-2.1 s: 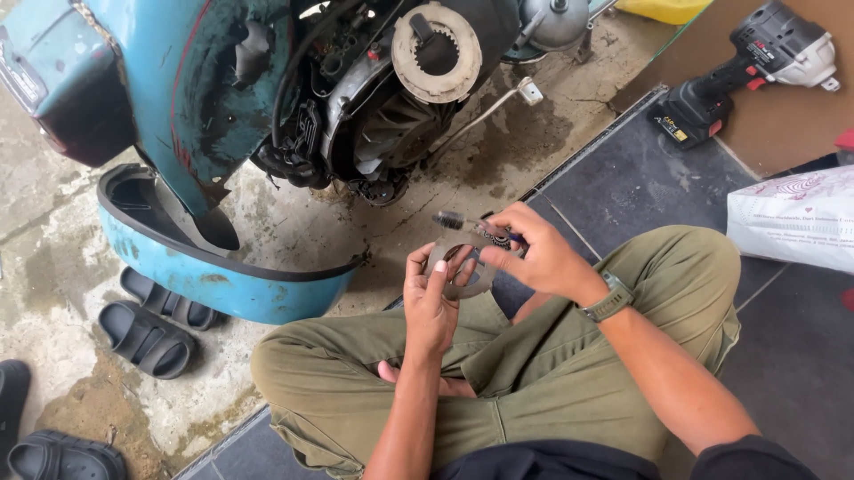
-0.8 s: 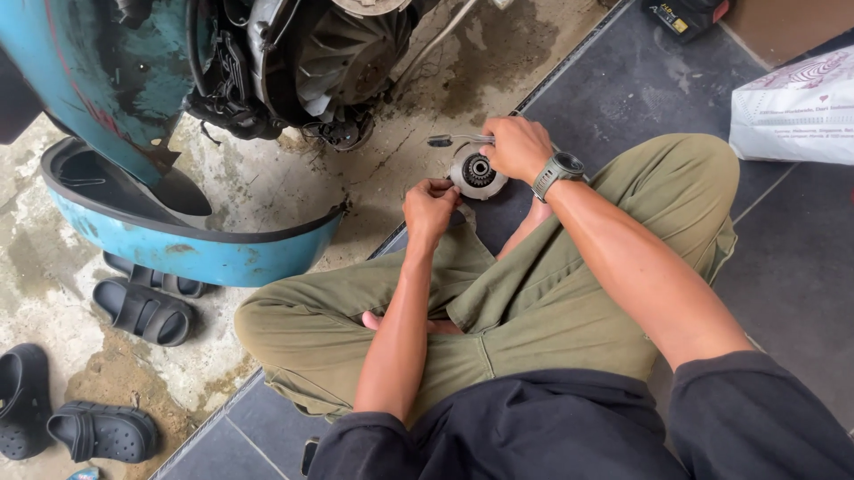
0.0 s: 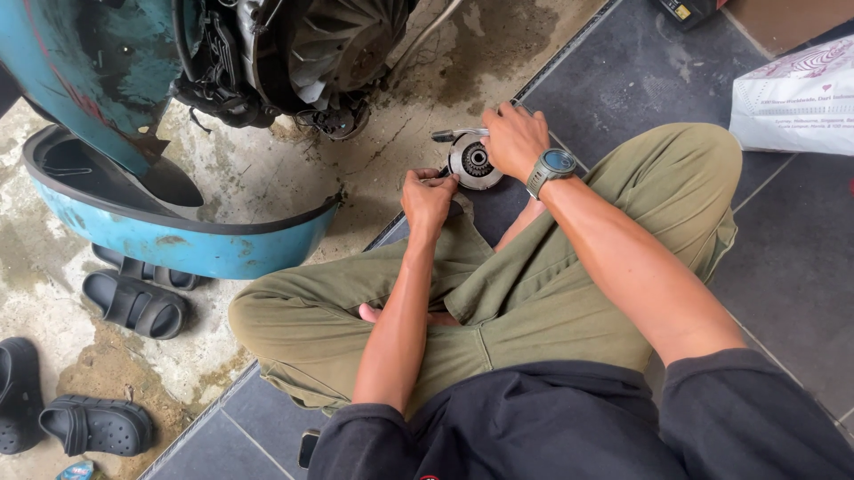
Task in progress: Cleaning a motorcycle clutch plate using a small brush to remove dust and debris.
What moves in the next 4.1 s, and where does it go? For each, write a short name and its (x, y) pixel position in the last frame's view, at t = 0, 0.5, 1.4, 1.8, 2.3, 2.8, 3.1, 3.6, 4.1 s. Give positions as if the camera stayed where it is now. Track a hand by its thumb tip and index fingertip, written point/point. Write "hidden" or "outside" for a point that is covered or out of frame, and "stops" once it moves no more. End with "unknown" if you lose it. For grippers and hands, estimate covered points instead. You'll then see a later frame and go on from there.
small wire brush: (475, 132) (479, 127) (477, 124) (478, 130) (498, 84) outside outside outside outside
left hand: (452, 178)/(435, 175) (452, 179)/(438, 172) (453, 179)/(434, 163) (453, 183)/(436, 168) (445, 180)/(436, 168) (388, 180)/(384, 169) (389, 181)/(385, 170) (396, 177)/(391, 165) (398, 176)/(392, 163)
right hand: (487, 136)/(491, 120) (490, 140)/(497, 124) (494, 143)/(498, 122) (494, 147)/(498, 129) (506, 93)/(504, 91) outside outside outside outside

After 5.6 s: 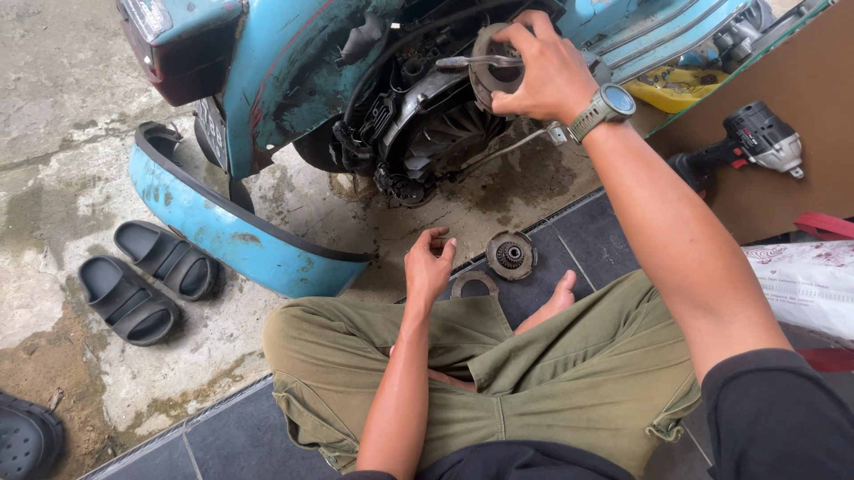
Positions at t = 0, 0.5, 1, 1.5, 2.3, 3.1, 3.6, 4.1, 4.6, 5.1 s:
small wire brush: (491, 60) (491, 110) (458, 269) (508, 223) (499, 225) (514, 213) (503, 227) (509, 220) (519, 218) (507, 224)
ring-shaped metal clutch plate: (506, 67) (510, 94) (456, 245) (450, 256) (467, 255) (469, 258) (468, 261) stops
left hand: (451, 243)/(445, 232) (439, 228)/(453, 222) (428, 238)/(477, 221) (410, 237)/(478, 223) (436, 235)/(485, 221) (437, 236)/(489, 219) (435, 240)/(484, 230) (432, 240)/(486, 225) (425, 240)/(479, 222) (430, 245)/(477, 225)
right hand: (501, 93)/(499, 36) (493, 133)/(494, 58) (467, 279)/(457, 217) (519, 237)/(520, 199) (520, 226)/(520, 225) (537, 215)/(539, 215) (525, 225)/(529, 227) (532, 218)/(538, 221) (541, 218)/(547, 221) (528, 225)/(534, 226)

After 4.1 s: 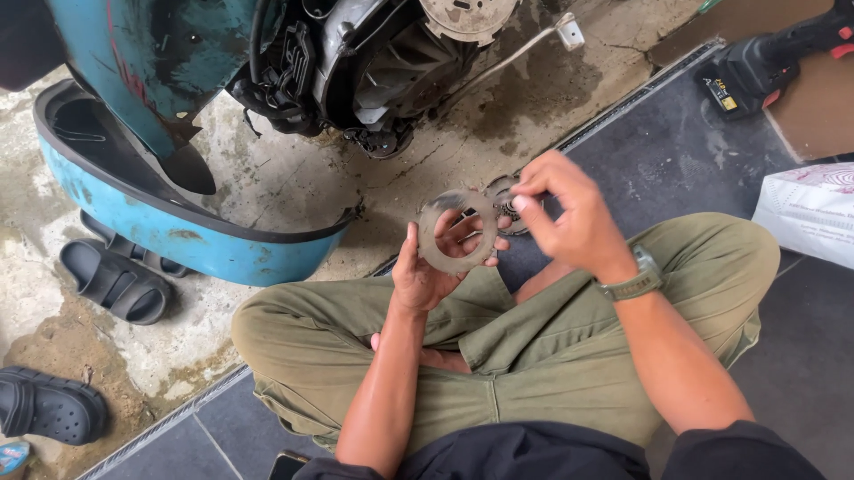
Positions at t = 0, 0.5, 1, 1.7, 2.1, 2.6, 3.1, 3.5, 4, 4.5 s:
small wire brush: (487, 201) (500, 196) (487, 204) (489, 198) (499, 193) (490, 192) (493, 200) (488, 222) (496, 230) (476, 256)
ring-shaped metal clutch plate: (458, 232) (450, 236) (454, 236) (440, 233) (433, 230) (439, 227) (425, 220) (419, 222) (420, 236) (426, 236)
left hand: (403, 228)/(463, 204) (393, 232)/(453, 205) (400, 236)/(451, 207) (386, 237)/(442, 195) (378, 238)/(433, 189) (388, 233)/(440, 191) (372, 219)/(414, 175) (365, 215)/(420, 170) (371, 219)/(438, 185) (379, 217)/(447, 187)
right hand: (515, 197)/(522, 199) (527, 194)/(535, 197) (512, 203)/(520, 204) (516, 199)/(521, 199) (525, 196)/(531, 195) (516, 194)/(519, 192) (520, 201)/(526, 200) (515, 216)/(521, 210) (526, 221)/(531, 219) (503, 245)/(510, 244)

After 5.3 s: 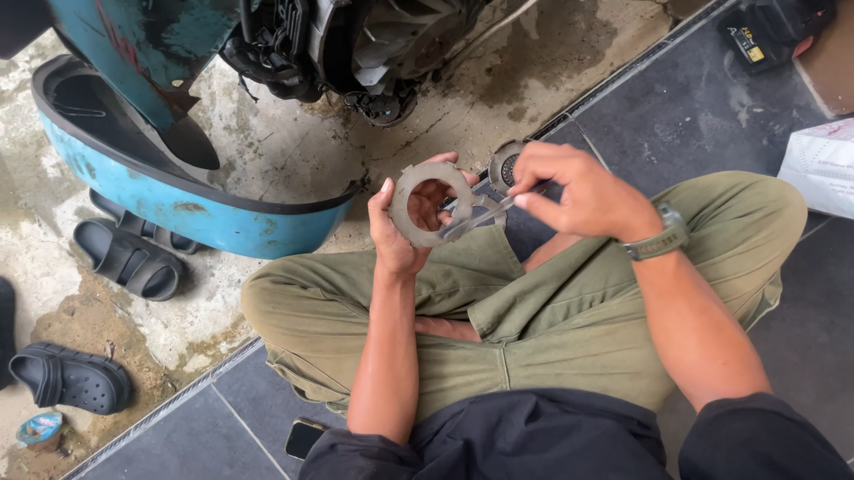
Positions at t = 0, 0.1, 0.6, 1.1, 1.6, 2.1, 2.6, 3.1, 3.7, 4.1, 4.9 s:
small wire brush: (488, 213) (498, 207) (482, 225) (503, 206) (484, 222) (495, 213) (485, 225) (484, 216) (462, 222) (464, 217) (470, 214)
ring-shaped metal clutch plate: (431, 204) (430, 204) (434, 204) (434, 207) (441, 204) (438, 207) (440, 207) (437, 205) (425, 194) (414, 194) (413, 199)
left hand: (381, 181)/(452, 151) (378, 181)/(450, 149) (380, 180)/(456, 151) (383, 183)/(460, 153) (381, 175)/(468, 155) (377, 172)/(471, 162) (379, 172)/(473, 163) (373, 175)/(466, 155) (352, 188)/(432, 135) (344, 200)/(411, 137) (347, 203)/(413, 139)
right hand: (522, 202)/(528, 199) (531, 197)/(537, 194) (510, 213)/(514, 211) (534, 192)/(537, 190) (511, 213)/(517, 210) (525, 199)/(531, 199) (512, 212)/(517, 212) (513, 205)/(518, 202) (492, 211)/(496, 208) (494, 211)/(499, 208) (500, 204)/(503, 202)

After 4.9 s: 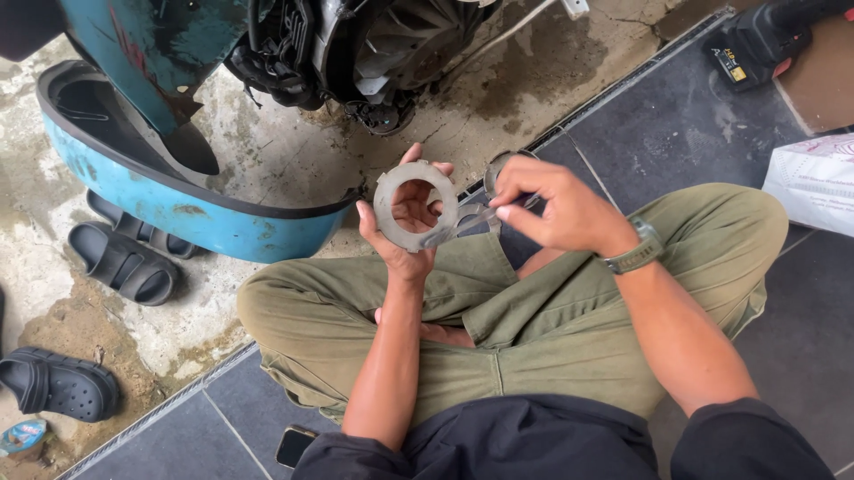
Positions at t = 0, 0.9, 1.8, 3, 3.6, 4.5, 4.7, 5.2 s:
small wire brush: (471, 221) (476, 222) (497, 195) (476, 177) (495, 172) (496, 169) (484, 181) (490, 172)
ring-shaped metal clutch plate: (415, 205) (414, 206) (414, 210) (438, 207) (435, 208) (443, 210) stops
left hand: (350, 207)/(416, 146) (349, 206)/(416, 151) (347, 208)/(419, 155) (371, 204)/(444, 154) (379, 202)/(439, 155) (395, 204)/(453, 158) (400, 202)/(461, 159) (383, 195)/(455, 155)
right hand: (500, 212)/(504, 210) (503, 216)/(508, 213) (531, 190)/(537, 187) (507, 186)/(508, 181) (526, 175)/(529, 173) (523, 172)/(528, 171) (510, 182)/(518, 180) (512, 173)/(521, 171)

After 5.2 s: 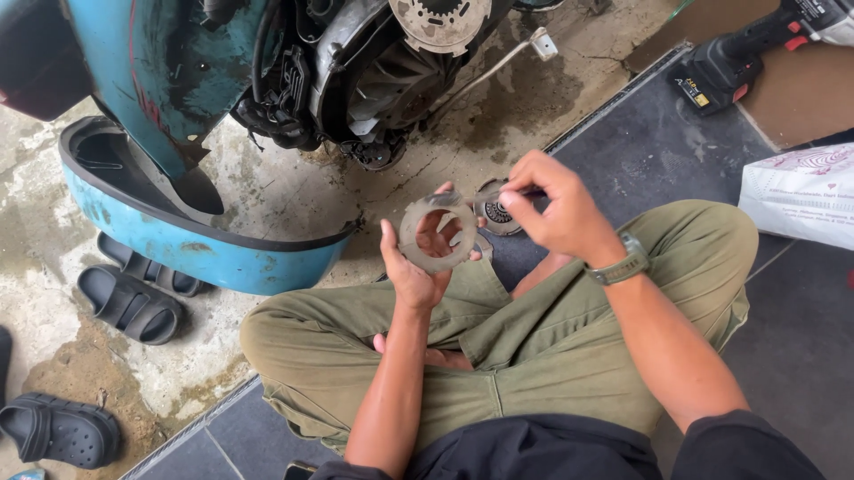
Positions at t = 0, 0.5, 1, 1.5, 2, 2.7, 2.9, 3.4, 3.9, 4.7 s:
small wire brush: (480, 197) (477, 202) (475, 206) (483, 201) (466, 214) (494, 185) (481, 199) (475, 210) (505, 185) (483, 205)
ring-shaped metal clutch plate: (438, 233) (447, 234) (454, 238) (448, 236) (457, 239) (430, 233) (437, 233) (445, 238) (425, 233) (445, 235)
left hand: (379, 223)/(447, 182) (402, 219)/(456, 184) (412, 217)/(469, 189) (405, 216)/(464, 185) (415, 219)/(470, 192) (382, 217)/(437, 179) (396, 220)/(449, 188) (399, 221)/(455, 193) (373, 219)/(440, 191) (398, 215)/(459, 197)
right hand: (501, 197)/(509, 195) (496, 197)/(504, 198) (494, 202)/(504, 203) (502, 198)/(514, 198) (487, 213)/(497, 211) (514, 190)/(525, 186) (491, 206)/(502, 204) (495, 205)/(506, 203) (530, 182)/(540, 182) (503, 200)/(515, 198)

